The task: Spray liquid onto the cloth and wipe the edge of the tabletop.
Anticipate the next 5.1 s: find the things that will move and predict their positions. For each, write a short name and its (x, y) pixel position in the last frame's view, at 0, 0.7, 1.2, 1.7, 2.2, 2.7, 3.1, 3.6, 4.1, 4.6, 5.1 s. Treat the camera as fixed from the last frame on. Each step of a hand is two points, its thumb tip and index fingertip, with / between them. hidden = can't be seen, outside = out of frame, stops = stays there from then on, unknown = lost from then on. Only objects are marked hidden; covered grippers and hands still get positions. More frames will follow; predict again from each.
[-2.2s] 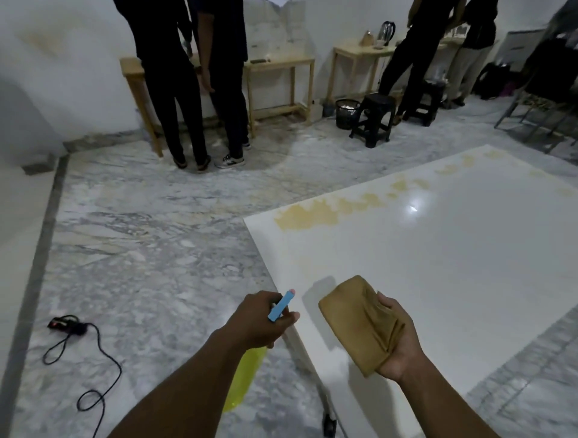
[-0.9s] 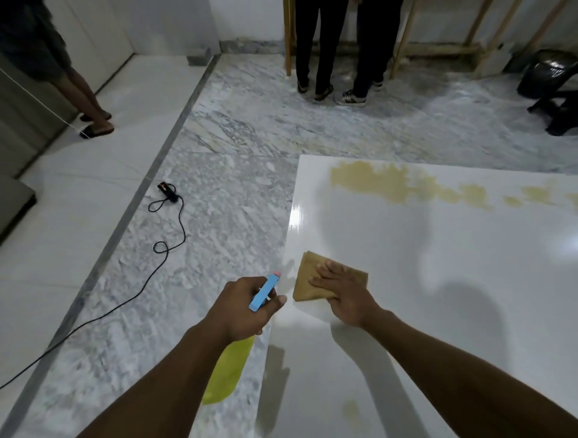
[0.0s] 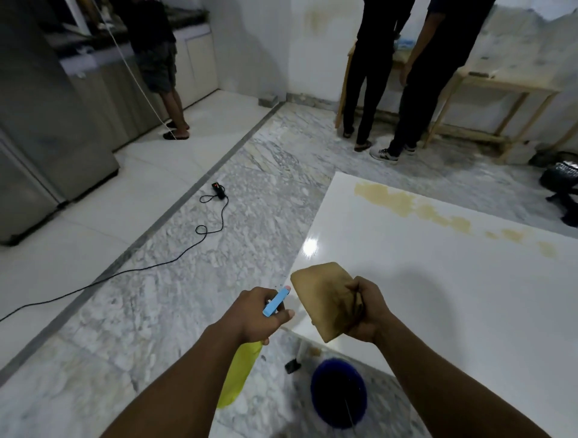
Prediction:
yellow spray bottle with blue trigger: (247, 352) (344, 409) outside outside outside outside outside outside outside outside outside
folded tan cloth: (325, 298) (361, 308) (293, 310) (291, 315) (325, 331) (411, 370) (467, 394) (564, 430) outside outside outside
left hand: (292, 310)/(278, 315) (351, 346)/(351, 359) (310, 388)/(305, 406) (325, 394)/(319, 413) (350, 420)/outside outside outside outside outside outside outside
right hand: (345, 286)/(322, 290) (360, 292)/(350, 299) (287, 312)/(280, 294) (297, 329)/(278, 312) (331, 347)/(311, 326) (425, 395)/(400, 367) (483, 420)/(458, 390) outside/(547, 422) outside outside outside

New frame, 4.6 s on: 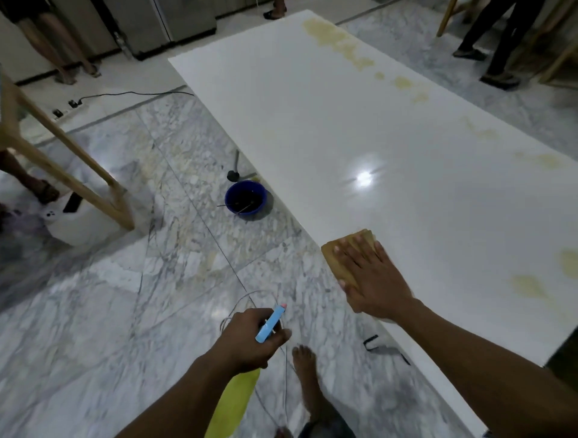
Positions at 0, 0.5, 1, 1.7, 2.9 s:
yellow spray bottle with blue trigger: (244, 379) outside outside outside (116, 103)
folded tan cloth: (349, 253) (425, 351) outside (351, 345) (189, 66)
left hand: (288, 329)/(272, 334) (371, 435)/outside outside (329, 412)/(305, 433) (149, 73)/(138, 74)
right hand: (344, 280)/(341, 247) (424, 383)/(415, 341) outside (378, 309)/(329, 326) (191, 49)/(180, 60)

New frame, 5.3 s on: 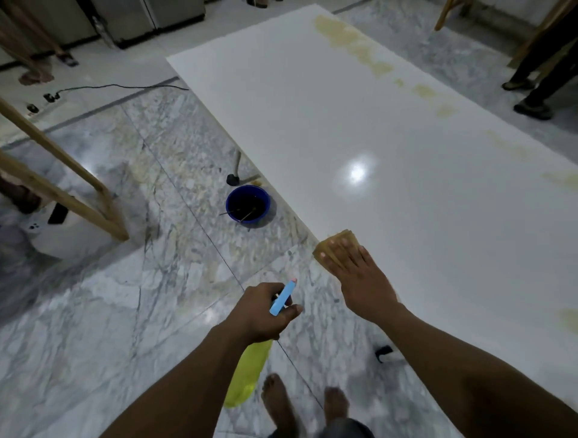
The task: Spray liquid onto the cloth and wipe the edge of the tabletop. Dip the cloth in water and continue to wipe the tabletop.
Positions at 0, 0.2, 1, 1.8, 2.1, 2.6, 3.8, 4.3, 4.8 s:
yellow spray bottle with blue trigger: (256, 351) (293, 393) outside (577, 344) outside outside (444, 397) (566, 397) outside
folded tan cloth: (336, 251) (373, 294) outside outside outside outside (521, 432) outside outside
left hand: (300, 306)/(286, 309) (341, 344)/(324, 344) outside outside outside outside (536, 414)/(505, 393) outside outside
right hand: (351, 281)/(327, 251) (393, 329)/(363, 295) outside outside outside outside outside/(499, 413) outside outside

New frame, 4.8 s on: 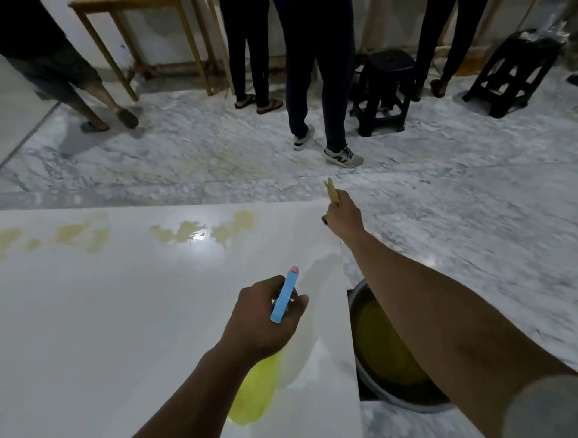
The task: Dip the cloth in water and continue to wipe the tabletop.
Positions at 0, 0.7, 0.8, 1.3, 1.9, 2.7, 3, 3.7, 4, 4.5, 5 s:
yellow spray bottle with blue trigger: (262, 367) (272, 419) outside outside outside outside outside outside outside outside (456, 383)
folded tan cloth: (331, 194) (331, 271) (334, 299) outside outside outside outside outside outside outside outside
left hand: (303, 294)/(289, 306) (319, 339)/(309, 346) (319, 378)/(306, 384) outside outside outside outside outside outside outside (520, 327)/(491, 319)
right hand: (333, 201)/(330, 196) (321, 284)/(334, 260) (321, 323)/(337, 290) outside outside outside outside outside outside outside outside

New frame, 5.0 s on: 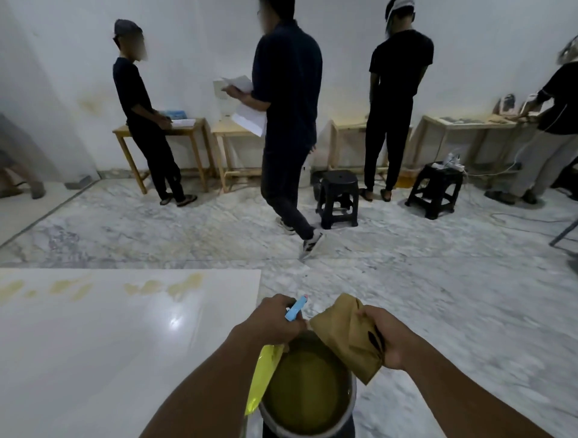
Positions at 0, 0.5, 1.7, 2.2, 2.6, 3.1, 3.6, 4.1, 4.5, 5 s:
yellow spray bottle with blue trigger: (270, 355) (361, 297) (280, 202) (213, 200) (164, 199) (97, 198) (7, 220) outside outside (29, 250)
folded tan cloth: (349, 334) (429, 271) (294, 172) (211, 179) (150, 179) (75, 186) outside outside outside outside
left hand: (303, 321)/(296, 321) (383, 264)/(374, 269) (274, 181)/(272, 186) (205, 183)/(204, 186) (155, 183)/(154, 187) (88, 186)/(87, 189) outside outside outside outside
right hand: (354, 310)/(347, 321) (434, 263)/(422, 263) (291, 163)/(289, 168) (210, 171)/(204, 177) (151, 171)/(143, 177) (74, 178)/(70, 187) outside outside outside (7, 265)/outside

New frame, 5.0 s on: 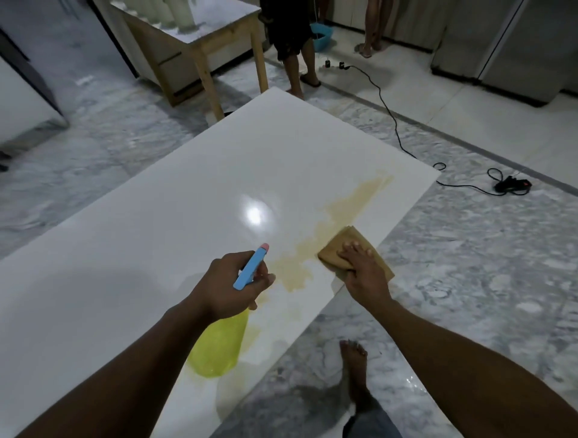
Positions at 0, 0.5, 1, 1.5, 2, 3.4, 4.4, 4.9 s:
yellow spray bottle with blue trigger: (224, 327) outside outside outside outside outside (314, 225) (281, 256)
folded tan cloth: (352, 254) (287, 314) (204, 401) outside outside (346, 337) (394, 128) (369, 165)
left hand: (272, 274)/(259, 280) (132, 407)/(117, 418) outside outside outside outside/(286, 436) (344, 192)/(333, 196) (305, 217)/(297, 223)
right hand: (353, 270)/(341, 257) (282, 338)/(277, 314) (196, 435)/(193, 399) outside outside (365, 336)/(350, 322) (405, 134)/(393, 132) (366, 177)/(355, 173)

